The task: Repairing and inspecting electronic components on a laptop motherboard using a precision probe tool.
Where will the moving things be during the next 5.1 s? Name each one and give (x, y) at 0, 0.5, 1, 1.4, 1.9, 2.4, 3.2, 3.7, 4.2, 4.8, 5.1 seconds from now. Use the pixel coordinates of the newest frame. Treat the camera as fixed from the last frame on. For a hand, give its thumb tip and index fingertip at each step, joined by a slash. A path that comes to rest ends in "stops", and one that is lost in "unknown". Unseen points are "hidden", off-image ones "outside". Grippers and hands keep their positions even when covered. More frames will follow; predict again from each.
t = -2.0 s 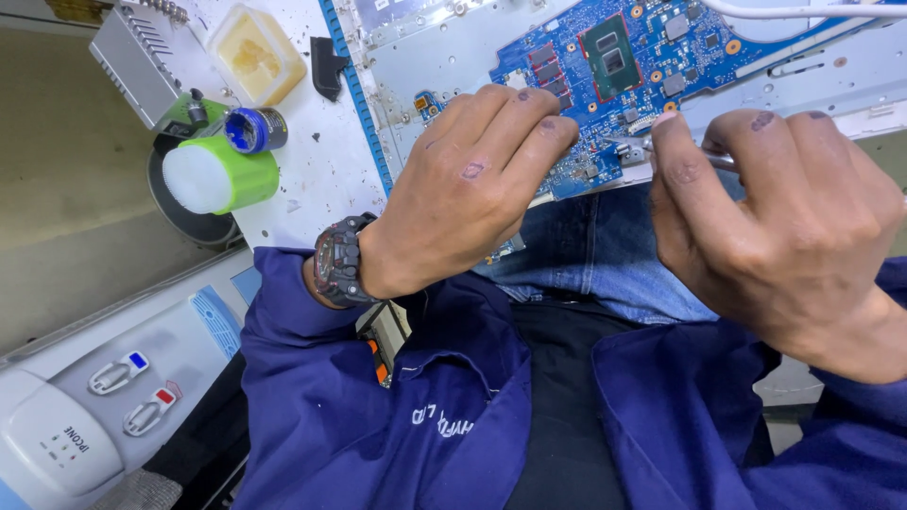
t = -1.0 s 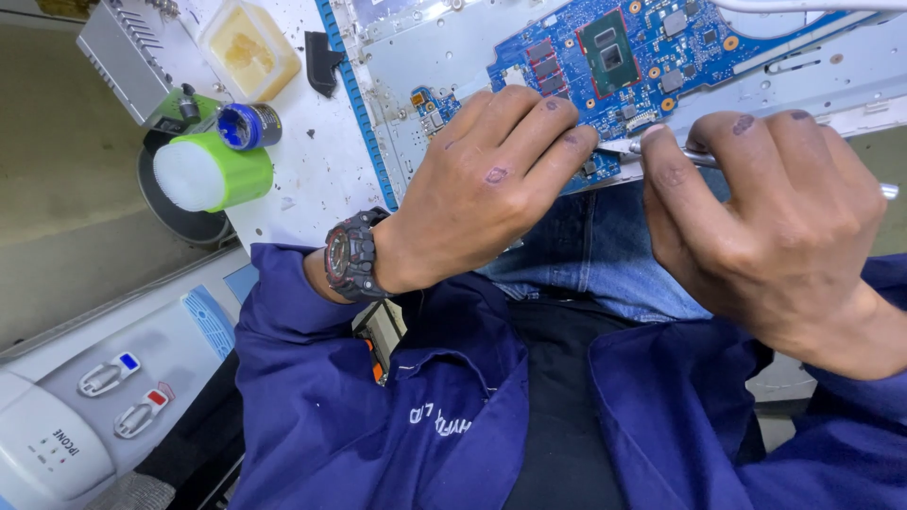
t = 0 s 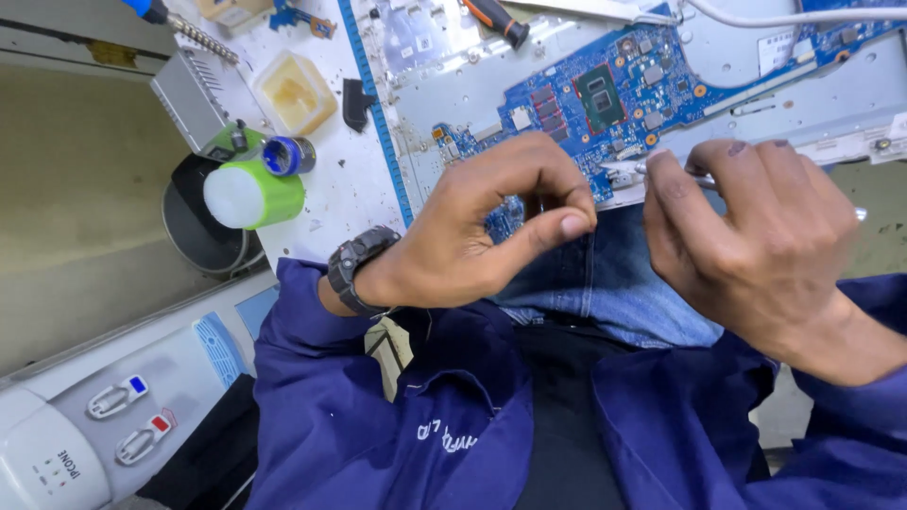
silver precision knife: (704, 181) (692, 188) (692, 187) (693, 192) (687, 184) (686, 167) (638, 162) (648, 180) (638, 187) (621, 176) (615, 178)
left hand: (586, 215)/(585, 223) (492, 470)/(559, 487) (464, 432)/(564, 450) (472, 424)/(569, 443) (541, 356)/(579, 361) (529, 227)/(521, 113) (517, 229)/(499, 126) (512, 228)/(505, 125) (515, 221)/(508, 121) (514, 216)/(481, 132) (511, 215)/(466, 145)
right hand: (664, 151)/(665, 165) (640, 188)/(640, 166) (646, 191)/(646, 167) (645, 191)/(645, 170) (639, 185)/(638, 160) (656, 156)/(635, 142) (613, 159)/(599, 144) (653, 174)/(603, 152) (611, 174)/(601, 165) (603, 166)/(578, 160) (598, 163)/(575, 160)

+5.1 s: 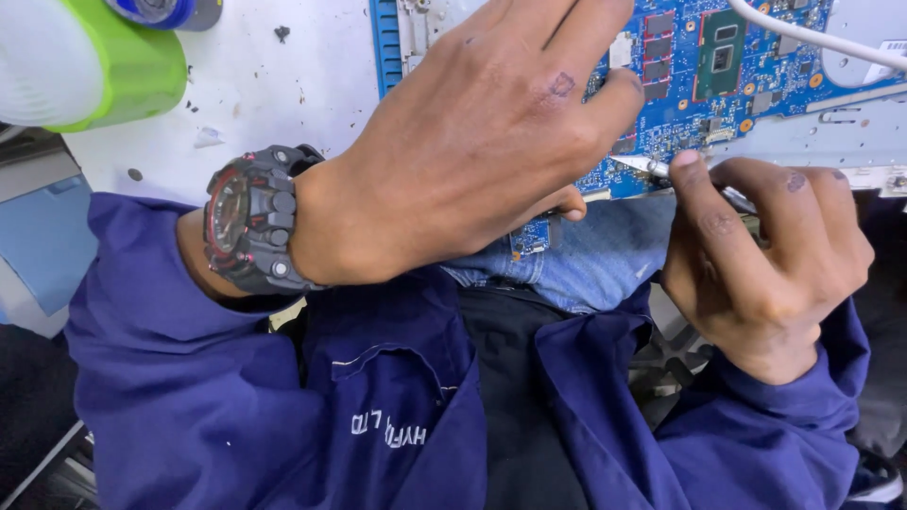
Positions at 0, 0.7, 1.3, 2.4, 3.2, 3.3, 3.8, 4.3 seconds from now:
silver precision knife: (728, 193) (709, 195) (734, 198) (718, 201) (773, 209) (735, 195) (682, 201) (654, 189)
left hand: (567, 204)/(573, 104) (575, 198)/(557, 134) (588, 195)/(549, 130) (588, 175)/(556, 124) (586, 193)/(568, 108) (586, 195)/(567, 114) (587, 201)/(578, 104) (588, 168)/(579, 76)
right hand: (703, 166)/(677, 155) (697, 171)/(677, 175) (739, 187)/(680, 160) (712, 183)/(687, 167) (719, 184)/(718, 156) (744, 164)/(712, 143) (718, 203)/(679, 163) (688, 209)/(672, 162)

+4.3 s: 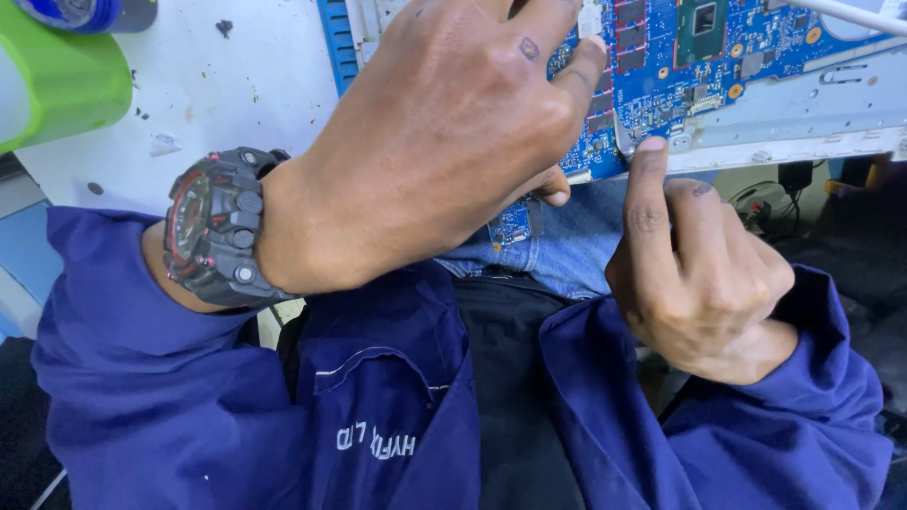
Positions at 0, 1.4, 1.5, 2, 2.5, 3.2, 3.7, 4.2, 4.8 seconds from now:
silver precision knife: (635, 170) (758, 104) (754, 103) (728, 114) (745, 129) (721, 85) (701, 110) (702, 108) (696, 84)
left hand: (565, 151)/(542, 52) (546, 196)/(533, 64) (542, 191)/(541, 48) (562, 58)/(550, 60) (552, 79)/(561, 58) (567, 104)/(559, 63) (575, 68)/(524, 91) (570, 66)/(527, 72) (576, 68)/(534, 75)
right hand: (672, 190)/(652, 140) (752, 87)/(678, 89) (748, 96)/(672, 97) (732, 111)/(655, 110) (742, 119)/(666, 111) (748, 78)/(660, 96) (730, 107)/(670, 110) (682, 114)/(646, 116) (689, 99)/(642, 100)

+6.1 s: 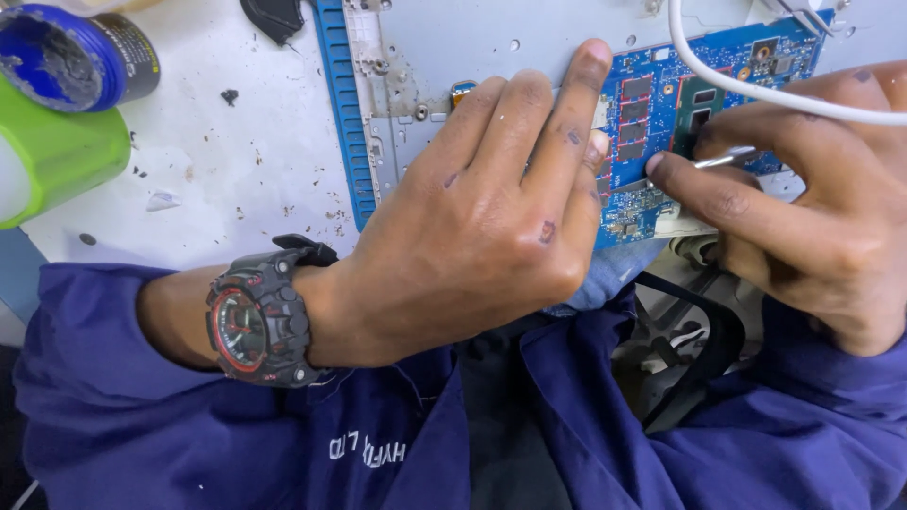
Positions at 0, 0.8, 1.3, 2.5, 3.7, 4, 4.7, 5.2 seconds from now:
silver precision knife: (719, 160) (727, 158) (780, 299) (765, 278) (780, 272) (775, 270) (713, 310) (715, 305)
left hand: (609, 143)/(554, 147) (609, 137)/(545, 152) (593, 273)/(592, 146) (673, 192)/(674, 197) (674, 258)/(741, 247) (673, 267)/(740, 252) (673, 272)/(745, 240) (667, 286)/(725, 273)
right hand: (735, 152)/(662, 156) (726, 156)/(655, 154) (790, 285)/(704, 266) (751, 266)/(698, 248) (777, 255)/(720, 245) (771, 247)/(716, 244) (671, 274)/(688, 256) (670, 269)/(678, 255)

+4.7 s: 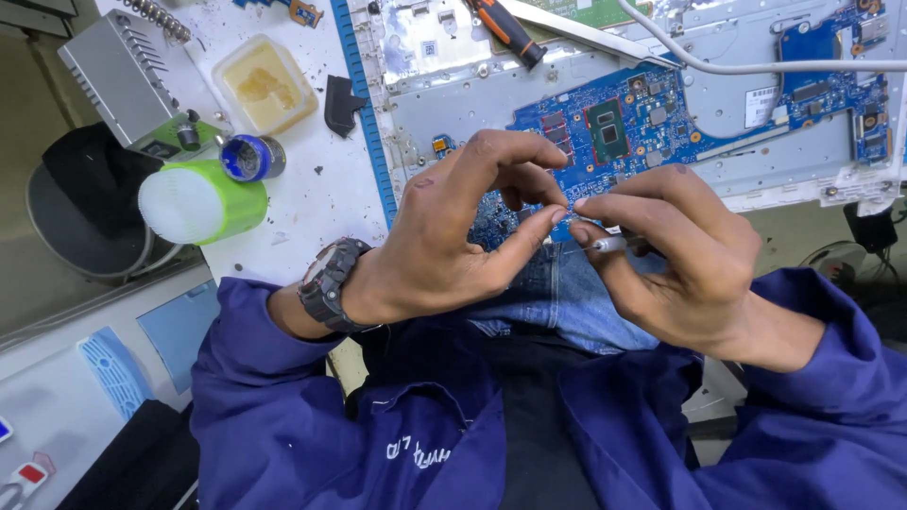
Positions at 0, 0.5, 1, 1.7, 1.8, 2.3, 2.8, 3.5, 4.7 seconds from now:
silver precision knife: (618, 244) (620, 241) (625, 245) (621, 213) (630, 212) (611, 241) (617, 241) (635, 224) (618, 228)
left hand: (560, 208)/(560, 161) (560, 219)/(551, 179) (557, 224)/(547, 185) (559, 218)/(556, 192) (555, 215)/(544, 191) (545, 219)/(539, 193) (549, 238)/(548, 231) (550, 225)/(550, 224) (553, 238)/(547, 214)
right hand: (579, 222)/(587, 207) (580, 220)/(587, 211) (584, 228)/(594, 223) (581, 226)/(580, 220) (589, 218)/(585, 212) (576, 226)/(582, 223) stops

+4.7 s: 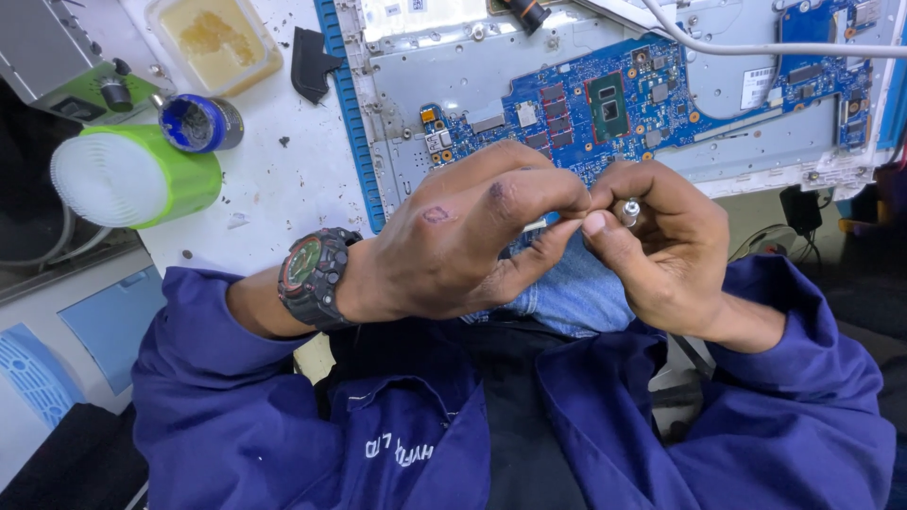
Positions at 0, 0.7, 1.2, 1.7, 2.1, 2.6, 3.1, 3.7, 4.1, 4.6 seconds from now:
silver precision knife: (628, 211) (633, 224) (627, 219) (635, 212) (643, 220) (639, 227) (628, 218) (621, 216) (626, 218) (646, 208)
left hand: (572, 221)/(573, 194) (575, 214)/(572, 179) (573, 213)/(571, 179) (581, 220)/(584, 188) (579, 222)/(571, 171) (572, 221)/(569, 173) (571, 212)/(568, 178) (573, 213)/(571, 183) (577, 219)/(579, 189) (568, 211)/(563, 180)

